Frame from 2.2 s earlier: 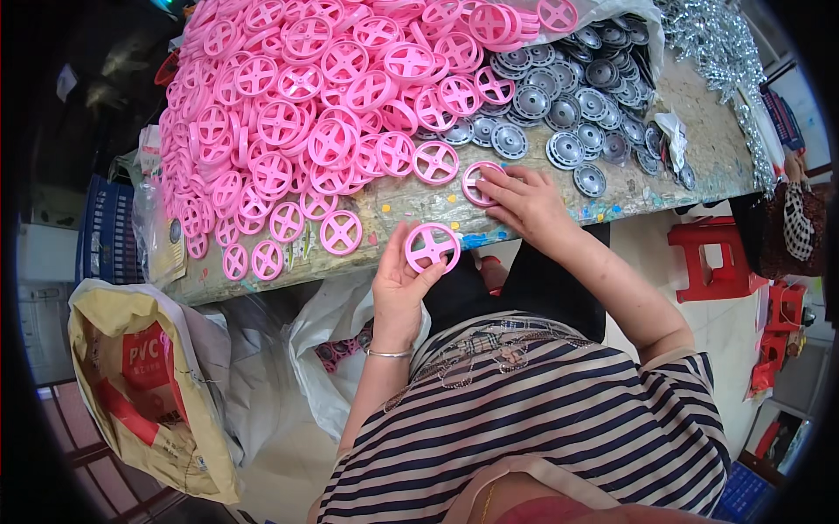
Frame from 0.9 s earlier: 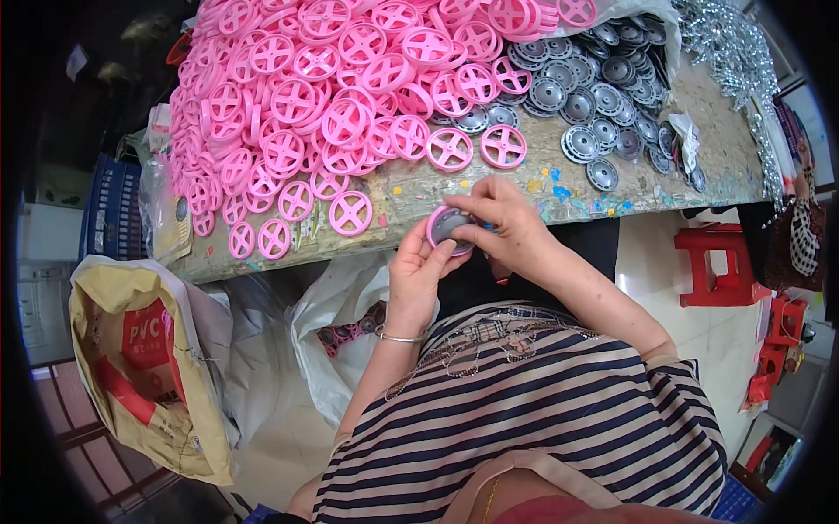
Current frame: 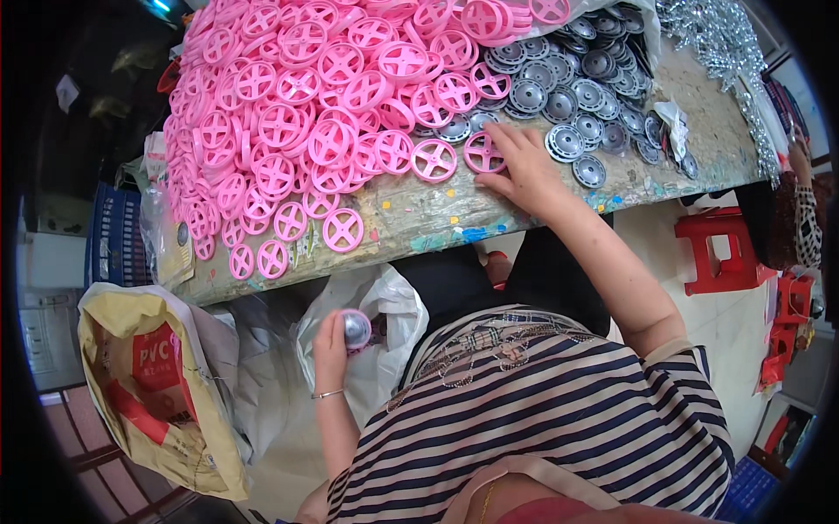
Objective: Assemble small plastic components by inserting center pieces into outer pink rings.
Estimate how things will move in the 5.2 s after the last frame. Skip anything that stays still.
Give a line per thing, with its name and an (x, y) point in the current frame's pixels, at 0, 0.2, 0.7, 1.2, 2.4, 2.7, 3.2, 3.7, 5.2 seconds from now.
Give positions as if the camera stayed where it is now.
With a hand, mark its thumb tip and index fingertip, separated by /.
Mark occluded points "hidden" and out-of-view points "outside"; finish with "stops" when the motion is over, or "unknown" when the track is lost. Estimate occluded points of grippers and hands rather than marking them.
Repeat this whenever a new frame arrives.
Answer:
pink spoked ring: (485, 152) (485, 137) (449, 240) (439, 236) (352, 341) hidden hidden hidden hidden
grey center disc: (482, 122) (482, 122) (482, 122) (492, 124) (353, 341) hidden hidden hidden hidden
pink spoked ring: (456, 92) (456, 92) (456, 92) (456, 92) (482, 134) (489, 128) (430, 238) (441, 236) (433, 240)
grey center disc: (452, 128) (452, 128) (452, 128) (452, 128) (452, 128) (452, 128) (452, 128) (495, 113) (423, 249)
left hand: (341, 318)/(344, 312) (346, 318)/(344, 312) (427, 233)/(436, 214) (418, 239)/(433, 221) (340, 325)/(340, 323) (344, 297)/(354, 299) (414, 239)/(424, 220) (426, 239)/(435, 224) (415, 242)/(427, 223)
right hand: (483, 168)/(490, 128) (485, 155)/(488, 124) (468, 199)/(462, 213) (487, 141)/(484, 116) (476, 155)/(481, 113) (484, 131)/(486, 124) (464, 158)/(461, 148) (492, 125)/(496, 106) (446, 241)/(443, 222)

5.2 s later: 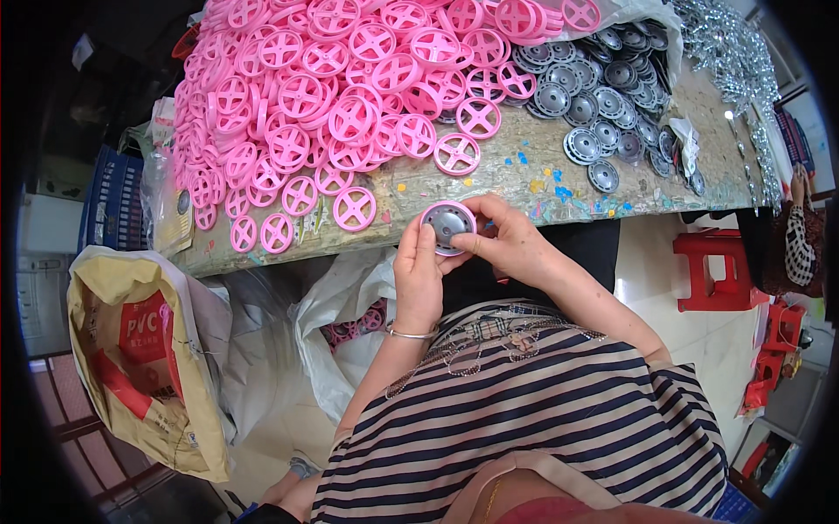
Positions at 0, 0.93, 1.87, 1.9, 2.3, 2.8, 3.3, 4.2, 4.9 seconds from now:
pink spoked ring: (456, 153) (452, 157) (461, 231) (461, 232) (463, 232) (385, 259) hidden hidden hidden
grey center disc: (603, 176) (603, 176) (573, 177) (555, 184) (463, 236) (384, 262) hidden hidden hidden
pink spoked ring: (478, 118) (478, 118) (478, 118) (478, 118) (478, 118) (478, 118) (480, 116) (458, 231) (468, 227)
grey center disc: (582, 145) (582, 145) (582, 145) (582, 145) (582, 145) (582, 145) (582, 145) (577, 153) (472, 229)
left hand: (428, 228)/(440, 211) (344, 301)/(343, 294) (448, 234)/(455, 218) (450, 235)/(456, 218) (453, 241)/(454, 215) (367, 263)/(370, 246) (353, 295)/(345, 279) (435, 228)/(454, 216) (454, 236)/(458, 213)
right hand: (460, 230)/(457, 210) (460, 170)/(465, 163) (574, 180)/(578, 160) (557, 190)/(559, 165) (470, 238)/(466, 211) (483, 195)/(477, 192) (477, 140)/(481, 130) (565, 157)/(576, 141) (475, 234)/(473, 218)

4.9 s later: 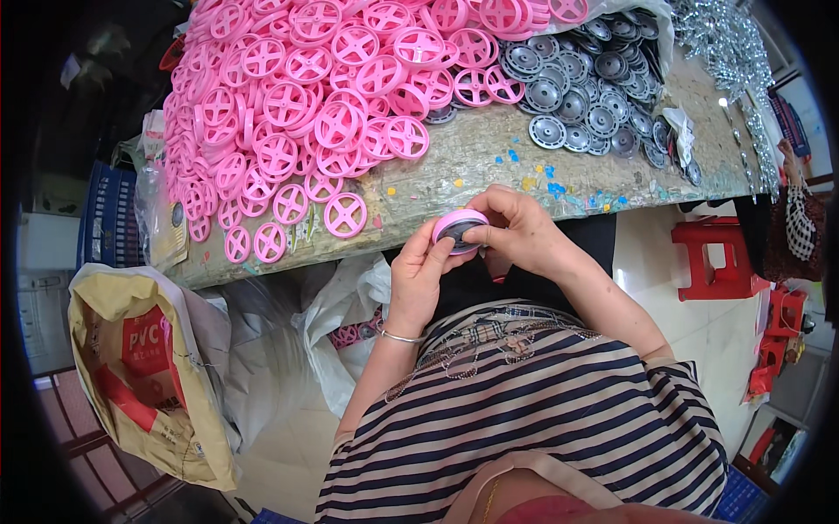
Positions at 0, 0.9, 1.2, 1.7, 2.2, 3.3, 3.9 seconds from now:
pink spoked ring: (460, 229) (449, 251) (332, 300) hidden hidden hidden hidden
grey center disc: (460, 236) (452, 267) (332, 302) hidden hidden hidden hidden
pink spoked ring: (408, 138) (408, 138) (408, 138) (407, 118) (428, 215) (455, 228) (445, 231)
grey center disc: (547, 132) (547, 132) (547, 132) (547, 132) (547, 132) (451, 228) (439, 233)
left hand: (447, 239)/(451, 215) (444, 240)/(454, 219) (325, 290)/(328, 277) (348, 286)/(351, 276) (420, 216)/(429, 206) (444, 239)/(449, 212) (426, 236)/(436, 214)
right hand: (469, 236)/(466, 219) (449, 246)/(440, 239) (468, 196)/(464, 194) (410, 142)/(413, 115) (488, 180)/(491, 157) (457, 231)/(451, 216) (450, 237)/(446, 214)

